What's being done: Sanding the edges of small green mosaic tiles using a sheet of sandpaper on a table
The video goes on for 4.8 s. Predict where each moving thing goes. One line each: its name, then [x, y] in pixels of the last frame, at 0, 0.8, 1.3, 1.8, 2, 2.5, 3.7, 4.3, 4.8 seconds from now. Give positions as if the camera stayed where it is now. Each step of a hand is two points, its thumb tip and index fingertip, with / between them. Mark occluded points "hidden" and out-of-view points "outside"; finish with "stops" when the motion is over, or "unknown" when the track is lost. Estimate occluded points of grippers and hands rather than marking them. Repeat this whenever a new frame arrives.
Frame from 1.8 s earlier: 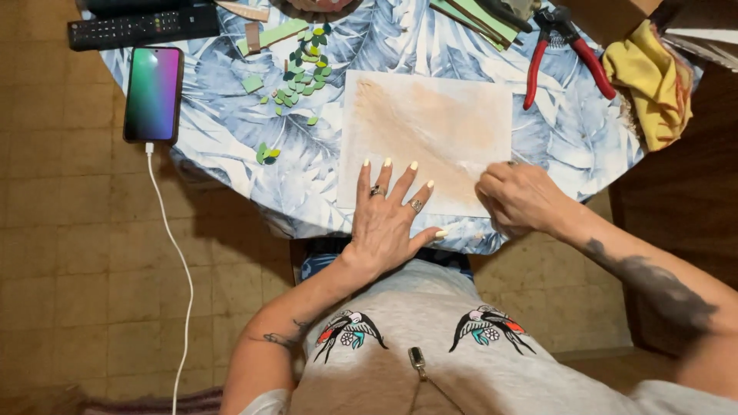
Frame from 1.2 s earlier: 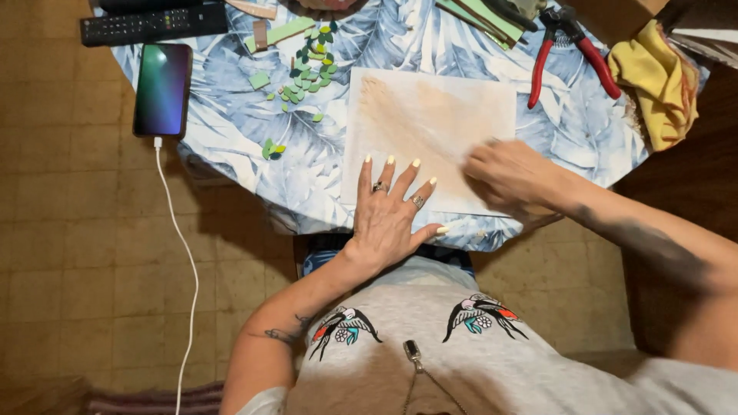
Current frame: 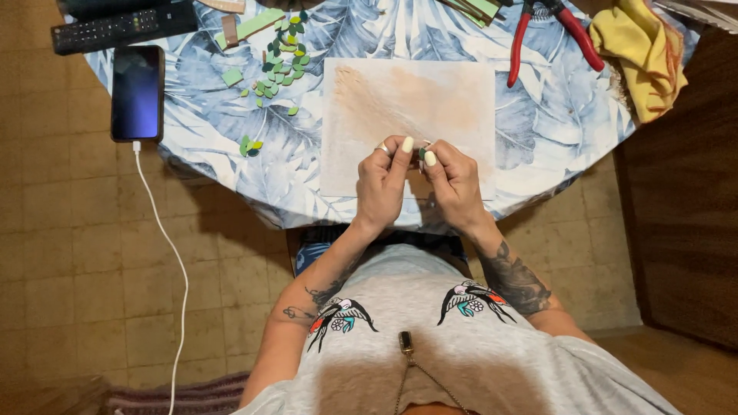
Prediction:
left hand: [414, 138]/[426, 150] [418, 196]/[413, 164] [420, 208]/[411, 166] [426, 212]/[413, 168] [425, 213]/[412, 167] [422, 213]/[412, 164] [417, 167]/[423, 146] [417, 176]/[413, 154] [416, 211]/[410, 171]
right hand: [429, 152]/[422, 172] [436, 155]/[447, 154] [433, 152]/[441, 148] [349, 89]/[357, 83] [408, 133]/[413, 129] [358, 84]/[366, 86] [432, 149]/[433, 171] [431, 155]/[433, 168] [366, 100]/[374, 101]

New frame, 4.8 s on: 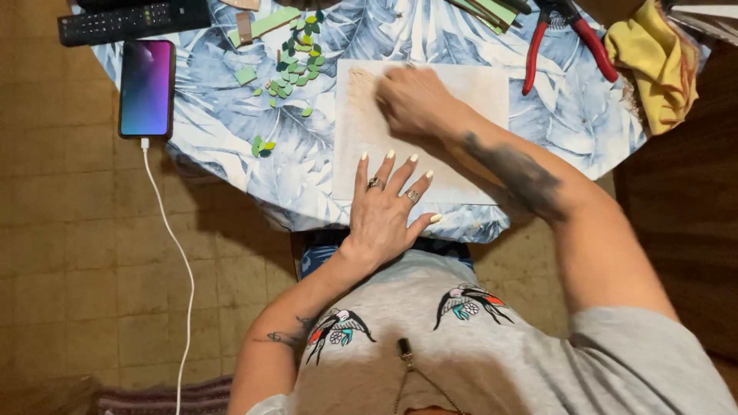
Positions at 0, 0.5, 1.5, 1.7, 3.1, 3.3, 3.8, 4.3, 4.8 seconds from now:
green leaf-shaped mosaic tile: hidden hidden [459, 164] [444, 162] [411, 158] [384, 153] [327, 141] [279, 131] [262, 131]
left hand: [433, 216]/[429, 176] [438, 217]/[427, 176] [445, 187]/[448, 149] [438, 180]/[446, 147] [398, 176]/[395, 142] [373, 199]/[365, 172] [320, 185]/[325, 167] [330, 179]/[332, 154] [331, 176]/[333, 152]
right hand: [383, 102]/[391, 103] [467, 178]/[471, 170] [467, 159]/[464, 176] [453, 151]/[449, 175] [414, 149]/[421, 170] [356, 133]/[361, 138] [274, 133]/[273, 125] [278, 131]/[263, 117] [258, 126]/[251, 117]

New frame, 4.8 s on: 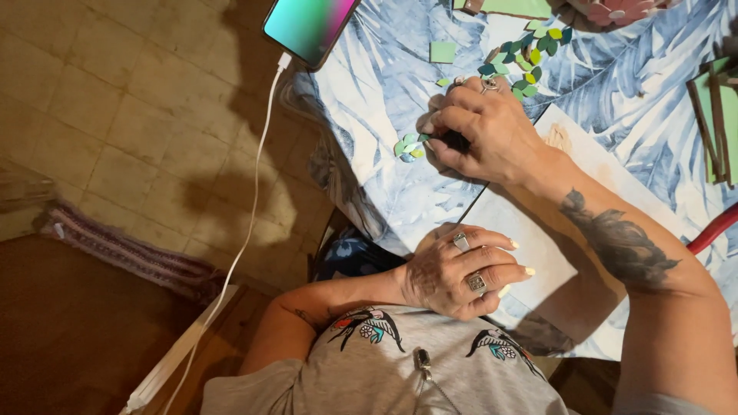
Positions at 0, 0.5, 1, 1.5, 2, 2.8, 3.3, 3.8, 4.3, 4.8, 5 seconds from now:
dark teal leaf-shaped mosaic tile: [566, 35] [566, 35] [566, 35] [566, 35] [566, 35] hidden hidden [555, 95] [551, 115] [538, 222] [544, 243]
left hand: [502, 284]/[529, 270] [503, 288]/[526, 270] [505, 286]/[528, 269] [513, 274]/[538, 263] [519, 273]/[543, 264] [511, 280]/[530, 268] [508, 273]/[526, 265] [508, 269]/[529, 262] [512, 265]/[532, 246] [549, 254]/[573, 233] [559, 271]/[584, 261]
right hand: [432, 141]/[430, 125] [430, 141]/[428, 125] [439, 142]/[428, 121] [592, 140]/[597, 122] [579, 113]/[581, 99] [571, 52]/[574, 25] [597, 63]/[596, 59] [567, 92]/[564, 83] [567, 117]/[570, 106] [566, 237]/[575, 213] [565, 257]/[575, 233]

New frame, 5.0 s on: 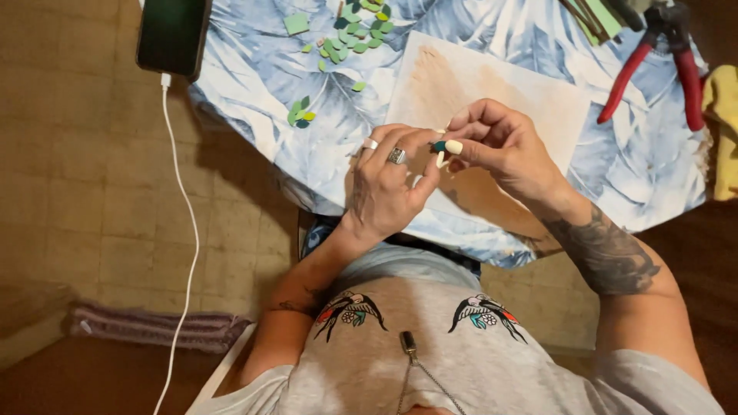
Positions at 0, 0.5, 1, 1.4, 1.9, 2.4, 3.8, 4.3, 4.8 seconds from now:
dark teal leaf-shaped mosaic tile: [438, 146] [445, 155] [456, 166] hidden hidden hidden hidden [503, 183] [490, 180]
left hand: [434, 156]/[440, 134] [448, 167]/[447, 149] [456, 178]/[459, 159] [468, 229]/[473, 192] [465, 242]/[471, 193] [472, 245]/[469, 193] [474, 260]/[471, 196] [487, 204]/[500, 174] [488, 197]/[489, 189]
right hand: [451, 148]/[455, 125] [460, 156]/[464, 139] [460, 168]/[457, 183] [520, 198]/[529, 199] [426, 62]/[441, 77] [492, 189]/[499, 190] [587, 217]/[573, 211] [515, 188]/[511, 202] [505, 177]/[502, 199]

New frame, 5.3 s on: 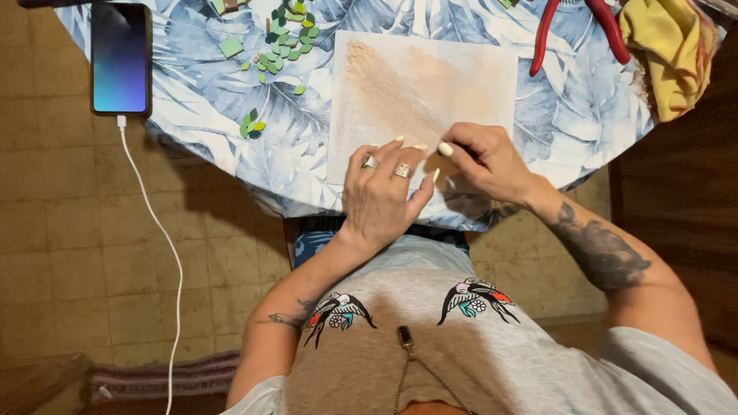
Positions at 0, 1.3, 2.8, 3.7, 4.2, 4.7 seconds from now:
left hand: [434, 173]/[424, 157] [434, 213]/[420, 167] [433, 217]/[417, 167] [434, 170]/[443, 143] [437, 173]/[438, 152] [427, 206]/[421, 165]
right hand: [441, 145]/[447, 155] [351, 68]/[359, 64] [353, 70]/[363, 66] [442, 149]/[443, 172] [439, 158]/[446, 172] [387, 104]/[397, 105]

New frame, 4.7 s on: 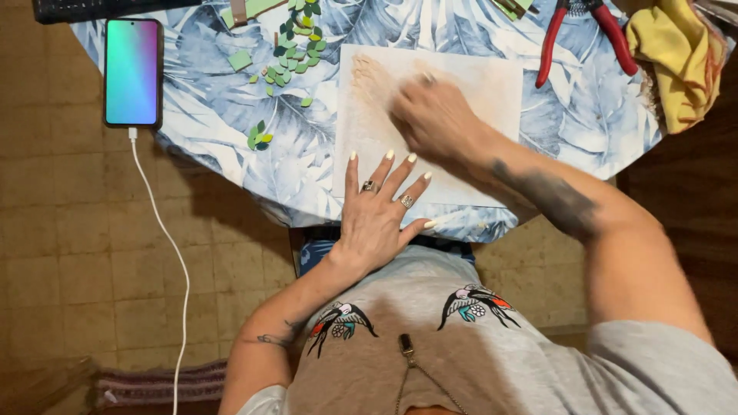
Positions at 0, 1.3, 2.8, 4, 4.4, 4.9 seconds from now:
left hand: [434, 219]/[428, 178] [433, 227]/[426, 179] [430, 236]/[423, 184] stops
right hand: [394, 117]/[405, 117] [517, 185]/[528, 182] [370, 95]/[384, 100] [483, 196]/[486, 188] [360, 106]/[374, 99] [415, 168]/[424, 161]

